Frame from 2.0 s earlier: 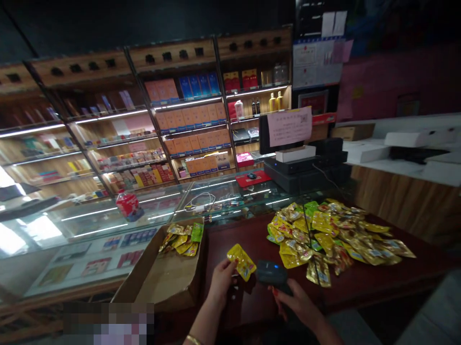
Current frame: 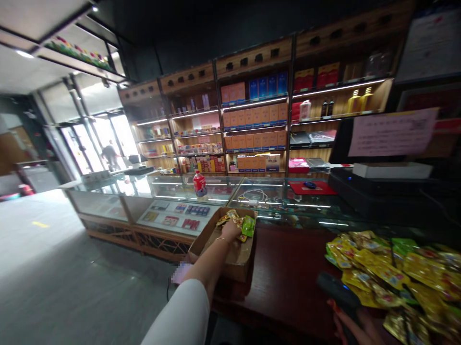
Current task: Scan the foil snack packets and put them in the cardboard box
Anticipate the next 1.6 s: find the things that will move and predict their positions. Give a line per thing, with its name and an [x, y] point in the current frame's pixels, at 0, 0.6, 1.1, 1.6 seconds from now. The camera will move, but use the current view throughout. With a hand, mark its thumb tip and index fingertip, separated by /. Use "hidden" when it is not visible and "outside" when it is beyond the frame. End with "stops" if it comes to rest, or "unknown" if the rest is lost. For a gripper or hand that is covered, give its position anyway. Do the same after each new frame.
black handheld barcode scanner: hidden [344, 296] [334, 290] [337, 330]
yellow foil snack packet: hidden [240, 230] [258, 250] [279, 279]

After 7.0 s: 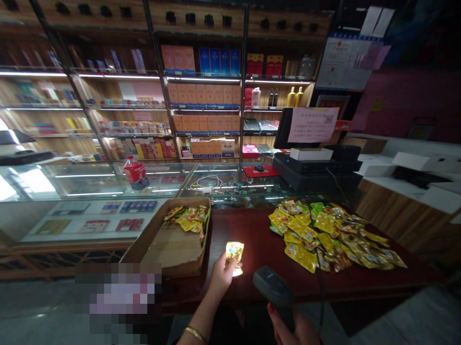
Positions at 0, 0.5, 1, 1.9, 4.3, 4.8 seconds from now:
gold foil snack packet: [234, 257] [235, 258] [236, 257] [238, 259] [286, 211] hidden
left hand: [238, 255]/[237, 257] [240, 257]/[237, 258] [242, 256]/[237, 253] [243, 269]/[237, 255] [295, 211]/[293, 213] [229, 224]/[233, 221]

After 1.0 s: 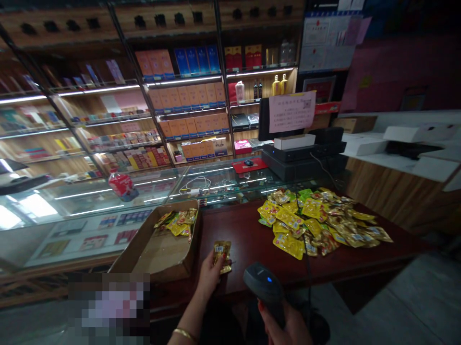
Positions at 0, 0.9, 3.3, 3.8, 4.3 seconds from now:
black handheld barcode scanner: [265, 287] [261, 288] hidden hidden [255, 254]
gold foil snack packet: [222, 256] [225, 257] [271, 203] hidden hidden
left hand: [226, 254]/[224, 251] [230, 267]/[224, 253] [279, 202]/[277, 204] [213, 224]/[217, 221] [188, 239]/[187, 239]

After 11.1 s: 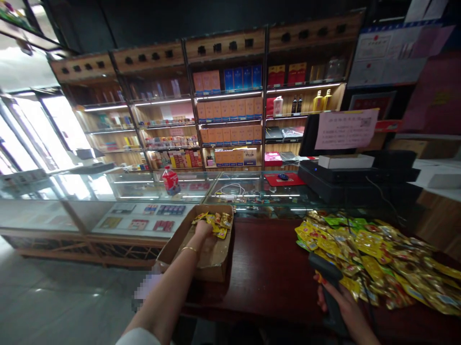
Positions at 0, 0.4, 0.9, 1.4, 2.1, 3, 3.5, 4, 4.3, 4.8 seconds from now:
black handheld barcode scanner: [326, 274] [325, 275] [305, 292] [303, 292] [297, 290] [312, 317] [309, 331] [302, 339] [299, 343] [301, 329]
yellow foil snack packet: hidden [250, 254] [255, 265] [256, 265] [257, 266] [262, 274] [255, 287] [254, 283] [255, 282] [256, 287]
right hand: [323, 279]/[317, 280] [320, 282]/[314, 279] [299, 305]/[305, 327] [298, 305]/[304, 328] [293, 305]/[295, 304] [314, 340]/[313, 326] outside/[311, 335] outside outside outside/[305, 332]

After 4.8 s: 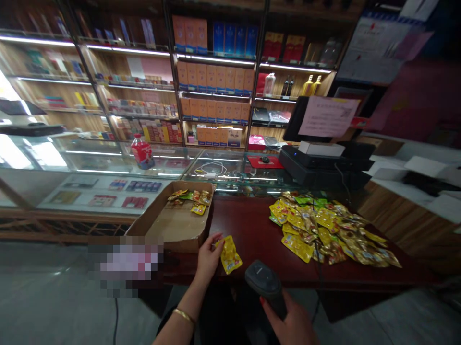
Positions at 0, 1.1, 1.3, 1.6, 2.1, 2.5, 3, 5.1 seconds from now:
black handheld barcode scanner: [264, 284] [290, 237] [295, 239] [292, 238] [292, 240] [287, 247] [268, 267] hidden
gold foil snack packet: hidden hidden hidden hidden [198, 186] [237, 238] [232, 237] [222, 241]
left hand: [224, 240]/[221, 234] [289, 204]/[287, 199] [257, 196]/[258, 190] [198, 190]/[198, 188] [196, 186]/[198, 186] [231, 236]/[232, 233] [225, 236]/[227, 233] [217, 231]/[227, 230]
right hand: [266, 299]/[267, 286] [293, 245]/[283, 250] [295, 247]/[288, 254] [291, 248]/[288, 262] [288, 247]/[282, 253] [283, 253]/[278, 252] [266, 279]/[265, 282] unknown

